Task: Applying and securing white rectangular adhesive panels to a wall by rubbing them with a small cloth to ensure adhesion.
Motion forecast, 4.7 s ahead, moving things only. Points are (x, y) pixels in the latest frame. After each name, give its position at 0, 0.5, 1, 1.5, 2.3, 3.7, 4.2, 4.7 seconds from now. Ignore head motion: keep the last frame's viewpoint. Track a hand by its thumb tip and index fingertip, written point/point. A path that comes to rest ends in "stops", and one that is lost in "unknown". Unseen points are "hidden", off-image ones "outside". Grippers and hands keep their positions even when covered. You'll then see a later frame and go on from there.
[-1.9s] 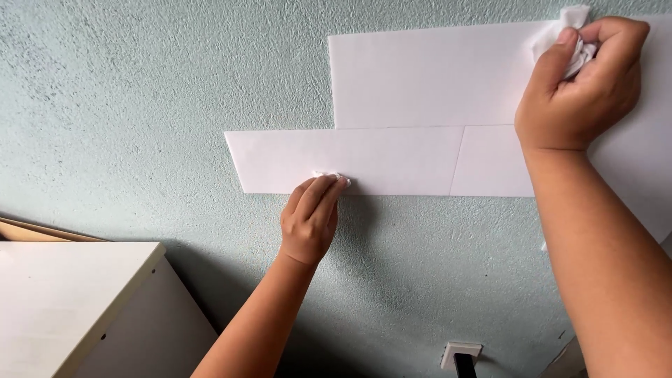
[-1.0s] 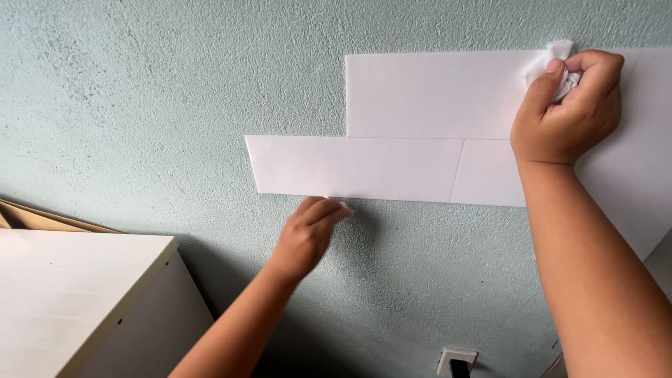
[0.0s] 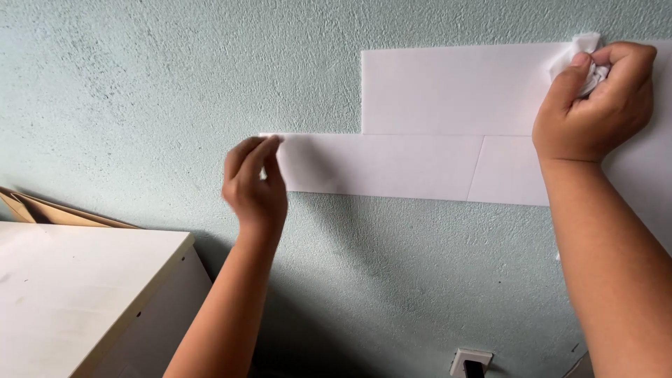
small white tissue wad: (271, 136) (302, 194) (293, 175) (321, 176) (363, 178) (401, 135) (402, 182) (387, 176)
left hand: (268, 142)/(275, 137) (301, 201)/(307, 194) (290, 186)/(290, 177) (318, 185)/(318, 178) (358, 184)/(358, 177) (400, 147)/(405, 136) (403, 197)/(413, 185) (387, 189)/(398, 179)

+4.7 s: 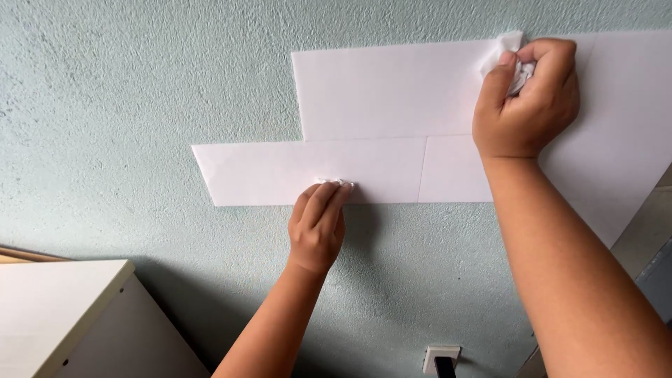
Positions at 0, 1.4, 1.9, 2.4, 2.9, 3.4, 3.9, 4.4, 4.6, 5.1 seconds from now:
small white tissue wad: (336, 183) (279, 155) (325, 185) (374, 137) (402, 134) (398, 141) (403, 186) (388, 154) (394, 157) (373, 217)
left hand: (336, 196)/(347, 184) (285, 167)/(292, 155) (328, 197)/(340, 185) (367, 146)/(376, 136) (392, 143)/(404, 136) (414, 154)/(417, 149) (415, 199)/(418, 193) (387, 174)/(406, 155) (394, 181)/(404, 161) (380, 230)/(386, 230)

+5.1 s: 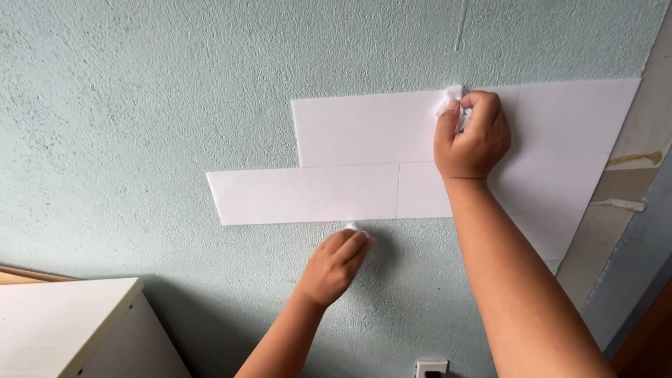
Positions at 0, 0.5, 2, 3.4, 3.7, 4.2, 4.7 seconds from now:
small white tissue wad: (358, 231) (330, 172) (296, 165) (296, 170) (264, 194) (294, 209) (276, 202)
left hand: (365, 242)/(370, 242) (322, 184)/(324, 170) (295, 175)/(297, 164) (292, 180)/(297, 169) (259, 196)/(258, 188) (285, 217)/(278, 205) (273, 206)/(267, 199)

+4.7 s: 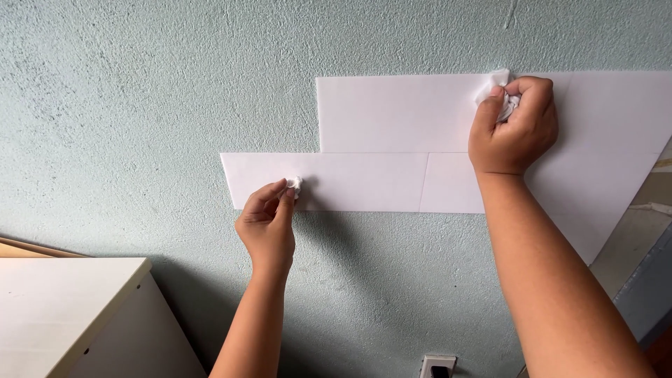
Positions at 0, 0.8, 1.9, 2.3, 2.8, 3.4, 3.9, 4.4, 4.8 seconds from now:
small white tissue wad: (294, 187) (314, 148) (298, 186) (307, 207) (245, 163) (270, 153) (264, 155) (330, 192) (417, 200)
left hand: (291, 191)/(285, 183) (302, 159)/(311, 155) (286, 189)/(285, 176) (318, 219)/(311, 195) (248, 164)/(242, 157) (269, 152)/(274, 149) (268, 163)/(268, 155) (331, 201)/(336, 195) (416, 206)/(416, 198)

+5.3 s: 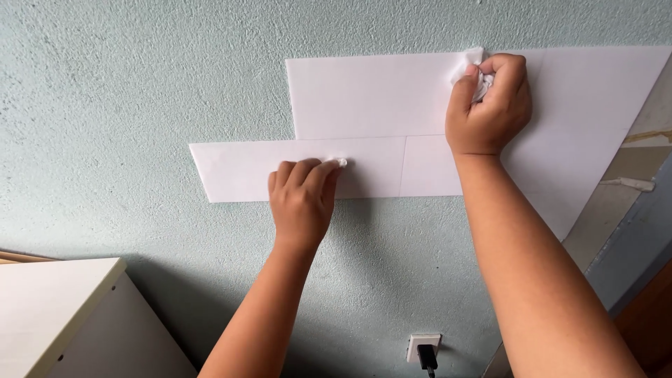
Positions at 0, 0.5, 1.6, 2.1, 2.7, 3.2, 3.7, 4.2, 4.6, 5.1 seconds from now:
small white tissue wad: (338, 163) (247, 161) (366, 172) (290, 189) (163, 154) (208, 194) (240, 179) (277, 189) (316, 186) (374, 177)
left hand: (339, 167)/(338, 161) (243, 162)/(247, 164) (368, 176)/(369, 171) (289, 191)/(293, 188) (167, 157)/(163, 158) (210, 197)/(208, 196) (240, 181)/(240, 182) (279, 194)/(276, 193) (318, 190)/(315, 188) (371, 185)/(375, 180)

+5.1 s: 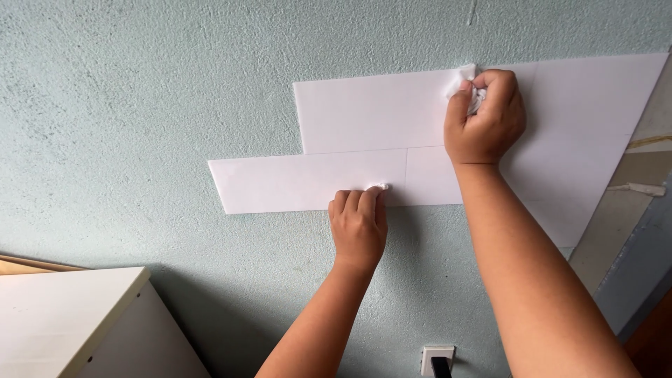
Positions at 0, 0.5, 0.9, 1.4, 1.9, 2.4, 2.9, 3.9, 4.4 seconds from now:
small white tissue wad: (379, 187) (422, 200) (373, 202) (392, 223) (315, 170) (330, 175) (330, 176) (322, 179) (320, 181)
larger crumpled white tissue: (466, 89) (464, 89) (464, 89) (473, 91) (477, 135) (477, 83) (492, 65) (484, 73) (460, 79)
left hand: (377, 195)/(380, 189) (418, 204)/(419, 210) (376, 206)/(375, 207) (395, 228)/(393, 230) (317, 178)/(316, 174) (328, 182)/(329, 176) (329, 182)/(328, 176) (315, 186)/(315, 181) (314, 183)/(313, 179)
right hand: (470, 85)/(481, 86) (469, 85)/(478, 86) (470, 81)/(475, 90) (486, 87)/(487, 94) (500, 133)/(491, 134) (485, 90)/(483, 87) (502, 72)/(518, 50) (486, 80)/(486, 71) (471, 88)/(472, 78)

